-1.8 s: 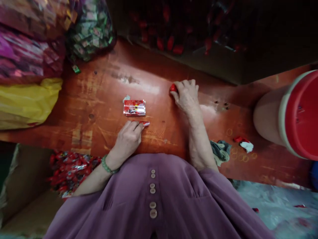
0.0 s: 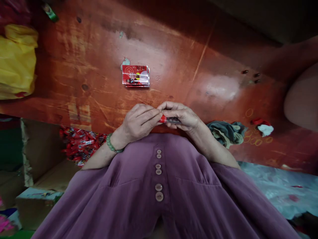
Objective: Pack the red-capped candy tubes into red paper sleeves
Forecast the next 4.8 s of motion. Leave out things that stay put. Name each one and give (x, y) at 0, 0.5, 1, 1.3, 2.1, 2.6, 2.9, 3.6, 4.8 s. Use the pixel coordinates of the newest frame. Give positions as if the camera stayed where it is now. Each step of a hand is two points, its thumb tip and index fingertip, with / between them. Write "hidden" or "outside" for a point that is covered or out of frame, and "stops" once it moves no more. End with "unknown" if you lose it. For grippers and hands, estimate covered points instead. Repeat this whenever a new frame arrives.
red-capped candy tube: (169, 119) (167, 121) (154, 106) (156, 103) (152, 97) (148, 100) (145, 99) (149, 94) hidden
red paper sleeve: (160, 119) (151, 110) (140, 98) (134, 92) (132, 83) (131, 87) (127, 84) (139, 83) hidden
left hand: (159, 122)/(164, 120) (157, 122)/(163, 120) (149, 106)/(151, 106) (145, 96)/(144, 94) (143, 89)/(145, 94) (150, 92)/(156, 90) (137, 91)/(145, 91) (148, 94)/(151, 99) (85, 153)/(73, 148)
right hand: (162, 113)/(159, 112) (159, 107)/(155, 109) (153, 106)/(150, 97) (152, 108)/(152, 97) (148, 101)/(148, 95) (148, 108)/(148, 101) (148, 107)/(148, 99) (149, 103)/(152, 98) (144, 88)/(136, 80)

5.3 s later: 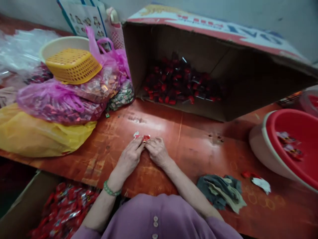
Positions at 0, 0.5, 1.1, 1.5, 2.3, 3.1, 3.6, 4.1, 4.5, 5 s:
red-capped candy tube: hidden hidden hidden hidden (176, 121) (168, 138) (164, 149) (161, 156) (156, 153) (150, 151)
red paper sleeve: hidden hidden hidden hidden (142, 137) (146, 140) (149, 151) (151, 157) (143, 152) (135, 146)
red-capped candy tube: hidden hidden (158, 118) (158, 127) stops
left hand: (141, 148)/(148, 141) (143, 145)/(146, 139) (139, 146)/(146, 143) (143, 146)/(146, 145) (145, 143)/(145, 145) (150, 145)/(149, 144) (154, 151)/(152, 151) (157, 160)/(156, 159) (151, 152)/(147, 143) (145, 150)/(144, 154)
right hand: (147, 147)/(142, 147) (150, 88)/(157, 80) (151, 100)/(155, 95) (156, 108)/(157, 106) (174, 121)/(177, 117) (169, 142)/(171, 136) (166, 151)/(162, 147) (163, 157)/(157, 155) (157, 156)/(156, 149) (149, 153)/(150, 147)

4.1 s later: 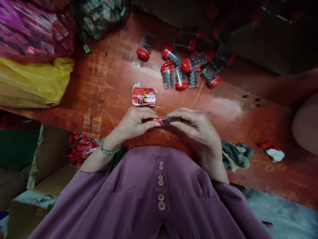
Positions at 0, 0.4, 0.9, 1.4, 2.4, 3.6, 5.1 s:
red-capped candy tube: (168, 120) (163, 116) (155, 113) (148, 111) (146, 115) (158, 110) hidden
red paper sleeve: (155, 120) (144, 113) (133, 104) (128, 102) (130, 104) (145, 102) hidden
left hand: (163, 124)/(162, 123) (155, 114)/(150, 101) (146, 111)/(146, 115) (139, 106)/(140, 107) (141, 105)/(145, 105) (156, 108)/(155, 109) (86, 153)/(79, 146)
right hand: (171, 123)/(164, 119) (163, 120)/(163, 111) (153, 116)/(155, 107) (151, 117)/(150, 107) (149, 121)/(150, 114) (153, 116)/(156, 106) (147, 109)/(148, 100)

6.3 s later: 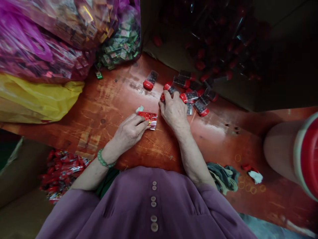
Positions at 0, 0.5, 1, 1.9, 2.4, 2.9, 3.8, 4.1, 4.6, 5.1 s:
red-capped candy tube: (163, 98) (172, 124) (176, 141) (179, 132) (179, 141) (177, 148) (175, 165) (174, 161) (172, 158) (163, 150)
red paper sleeve: (148, 119) (151, 128) (158, 132) (172, 139) (165, 145) (162, 148) (162, 154) (163, 158) (164, 155) (151, 144)
left hand: (149, 127)/(150, 126) (150, 130)/(149, 132) (174, 148)/(180, 147) (172, 141)/(172, 142) (164, 146)/(163, 146) (164, 149)/(162, 148) (157, 157)/(163, 156) (157, 160)/(163, 162) (162, 159)/(165, 156) (149, 159)/(147, 137)
right hand: (161, 102)/(164, 91) (166, 126)/(171, 117) (170, 143)/(175, 130) (181, 134)/(181, 119) (182, 137)/(179, 130) unknown

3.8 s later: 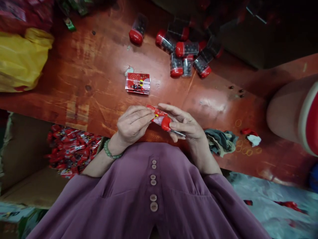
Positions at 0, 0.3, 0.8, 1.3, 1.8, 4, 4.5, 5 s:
red-capped candy tube: (171, 127) (170, 124) (168, 121) (157, 111) (143, 110) (131, 123) hidden hidden
red paper sleeve: (157, 116) (158, 121) (160, 120) (142, 101) (125, 95) (117, 116) hidden hidden
left hand: (152, 119)/(158, 117) (152, 124)/(159, 124) (158, 124)/(161, 121) (140, 114)/(138, 95) (136, 99)/(135, 98) (129, 123)/(131, 117) (146, 141)/(154, 126) (209, 131)/(204, 131)
right hand: (169, 127)/(158, 106) (166, 122)/(155, 114) (161, 117)/(159, 111) (154, 105)/(153, 99) (145, 113)/(145, 107) (131, 135)/(134, 123) (218, 141)/(222, 131) (224, 135)/(222, 140)

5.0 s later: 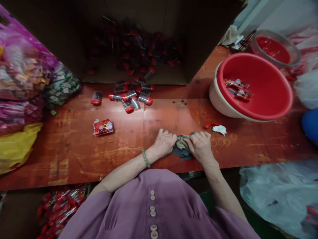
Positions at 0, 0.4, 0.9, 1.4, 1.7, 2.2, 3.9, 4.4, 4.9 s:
red-capped candy tube: (145, 100) (145, 100) (144, 112) (139, 124) (139, 127) (130, 129) (111, 130) (106, 136) (106, 137)
red paper sleeve: hidden hidden hidden (102, 125) (101, 125) (99, 125) (97, 129) (84, 134) (84, 133)
grey-green cloth rag: (183, 146) (175, 145) stops
left hand: (174, 140)/(173, 142) (139, 132)/(140, 126) (105, 133)/(111, 129) (107, 131)/(108, 128) (107, 130)/(107, 131) (100, 129)/(104, 132) (99, 139)/(90, 123) (91, 133)/(97, 134) (90, 132)/(99, 135)
right hand: (185, 138)/(189, 143) (154, 110)/(154, 109) (141, 117)/(142, 110) (142, 125)/(134, 126) (139, 130)/(138, 127) (125, 132)/(124, 125) (106, 133)/(103, 125) (103, 142)/(102, 131) (102, 140)/(104, 136)

